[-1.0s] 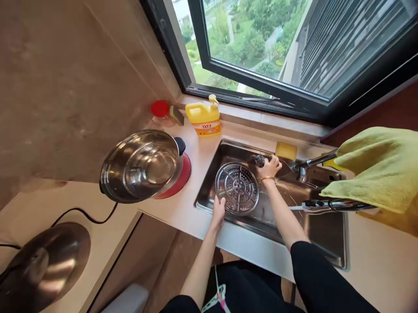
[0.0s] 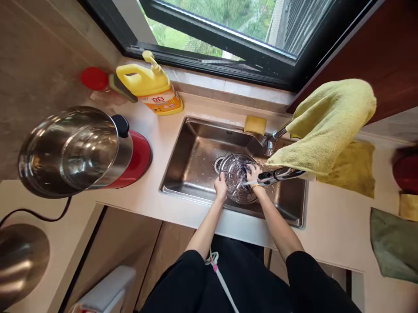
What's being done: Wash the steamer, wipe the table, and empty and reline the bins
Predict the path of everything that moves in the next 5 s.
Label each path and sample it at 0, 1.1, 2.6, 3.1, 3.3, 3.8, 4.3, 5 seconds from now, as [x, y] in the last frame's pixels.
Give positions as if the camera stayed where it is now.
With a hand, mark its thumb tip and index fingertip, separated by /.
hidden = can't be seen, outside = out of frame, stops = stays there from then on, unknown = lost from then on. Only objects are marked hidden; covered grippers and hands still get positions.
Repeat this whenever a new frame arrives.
round perforated steel steamer plate: [240, 177] [244, 173] [227, 167] [219, 171] [222, 173] [220, 169] [231, 181] [213, 166]
steel wool scourer: hidden [226, 170] [251, 184] [241, 180] [236, 178] [224, 174] [225, 172] [240, 188]
left hand: [222, 171]/[226, 176] [219, 166]/[225, 175] [202, 165]/[209, 174] [196, 172]/[198, 175] [200, 172]/[200, 173] [200, 170]/[218, 164] [215, 177]/[225, 177] [211, 171]/[211, 171]

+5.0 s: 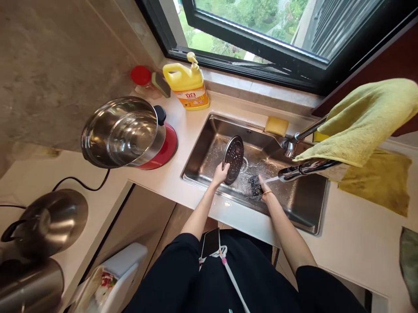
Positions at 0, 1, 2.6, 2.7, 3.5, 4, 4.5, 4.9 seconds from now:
round perforated steel steamer plate: [233, 160] [217, 162] [221, 162] stops
red and steel electric steamer pot: [127, 134] [127, 134] [171, 138] [188, 143] [225, 146] [254, 190] [269, 198] [265, 197]
steel wool scourer: [255, 185] [237, 175] [223, 147] [232, 156] [266, 171] [291, 182] [266, 193] [247, 201]
left hand: [230, 165]/[230, 164] [197, 170]/[203, 165] [141, 132]/[132, 118] [185, 140]/[178, 124] [264, 164]/[263, 156] [228, 175]/[232, 161] [229, 196]/[232, 183] [231, 195]/[230, 179]
right hand: [256, 174]/[256, 177] [237, 180]/[236, 172] [211, 147]/[223, 142] [222, 154]/[230, 150] unknown

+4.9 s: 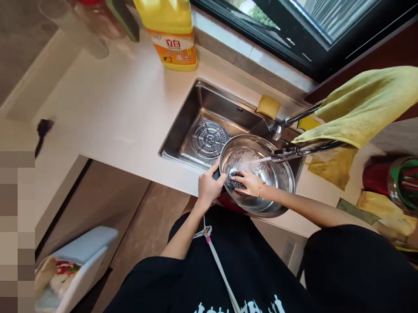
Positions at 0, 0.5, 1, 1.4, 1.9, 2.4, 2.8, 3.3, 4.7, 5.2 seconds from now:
steel wool scourer: [234, 180] [245, 159] [239, 166] [234, 176] hidden hidden hidden hidden hidden hidden
left hand: [222, 174]/[222, 157] [226, 177]/[224, 157] [225, 178]/[225, 157] [225, 177]/[225, 156] [226, 178]/[225, 157] [225, 180]/[225, 158] [226, 179]/[227, 158] [226, 178]/[227, 156] [229, 177]/[231, 158] [230, 177]/[232, 159]
right hand: [239, 192]/[233, 182] [245, 165]/[246, 159] [239, 173]/[236, 168] [237, 185]/[238, 184] [240, 188]/[242, 188] [251, 174]/[251, 173] [256, 179]/[256, 178] [233, 170]/[232, 168] [246, 163]/[243, 162] [229, 180]/[227, 176]

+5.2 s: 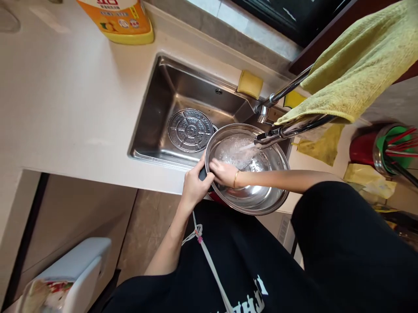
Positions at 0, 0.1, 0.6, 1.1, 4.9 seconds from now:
left hand: [211, 172]/[212, 151] [211, 174]/[211, 152] [210, 174]/[210, 153] [212, 172]/[214, 153] [202, 179]/[195, 154]
right hand: [214, 173]/[212, 170] [217, 151]/[216, 148] [225, 195]/[223, 194] [223, 151]/[218, 153] [251, 154]/[255, 146]

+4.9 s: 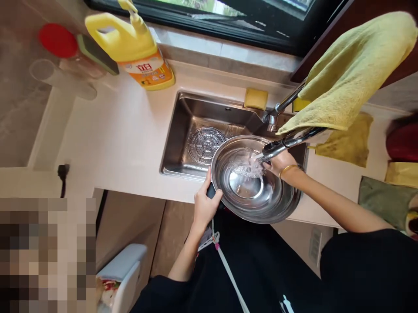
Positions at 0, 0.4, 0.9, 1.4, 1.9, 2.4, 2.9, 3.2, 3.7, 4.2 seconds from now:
red and steel electric steamer pot: [255, 179] [251, 179] [247, 178] [248, 183] [248, 186] [246, 185] [247, 182] stops
steel wool scourer: hidden [243, 178] [238, 185] [224, 206] [252, 202] [249, 199] [227, 195] [250, 184] stops
left hand: [217, 190]/[211, 168] [220, 190]/[209, 168] [221, 193]/[209, 169] [219, 198]/[208, 174] [219, 203]/[208, 177] [220, 200]/[208, 175] stops
right hand: [263, 162]/[267, 155] [251, 175]/[251, 174] [248, 178]/[247, 176] [238, 205]/[236, 202] [262, 202]/[261, 199] [262, 195]/[263, 194] [243, 197]/[240, 192] [245, 198]/[248, 198] [247, 198]/[251, 199] [242, 198]/[244, 199]

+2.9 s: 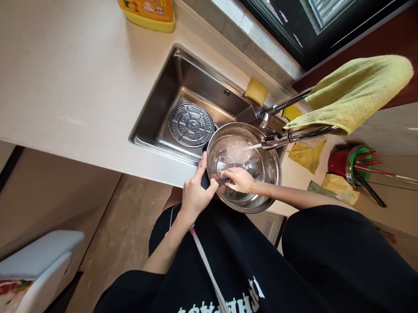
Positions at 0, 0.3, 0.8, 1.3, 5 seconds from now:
red and steel electric steamer pot: [244, 167] [244, 167] [244, 166] [243, 166] [195, 105]
steel wool scourer: [226, 177] [253, 168] [253, 168] [253, 168] hidden
left hand: [212, 180]/[206, 151] [212, 180]/[206, 151] [211, 181]/[206, 150] [211, 181]/[205, 151] [248, 147]/[272, 128]
right hand: [227, 183]/[224, 178] [229, 185]/[231, 185] [231, 185]/[233, 187] [226, 184]/[227, 185] [212, 142]/[204, 121]

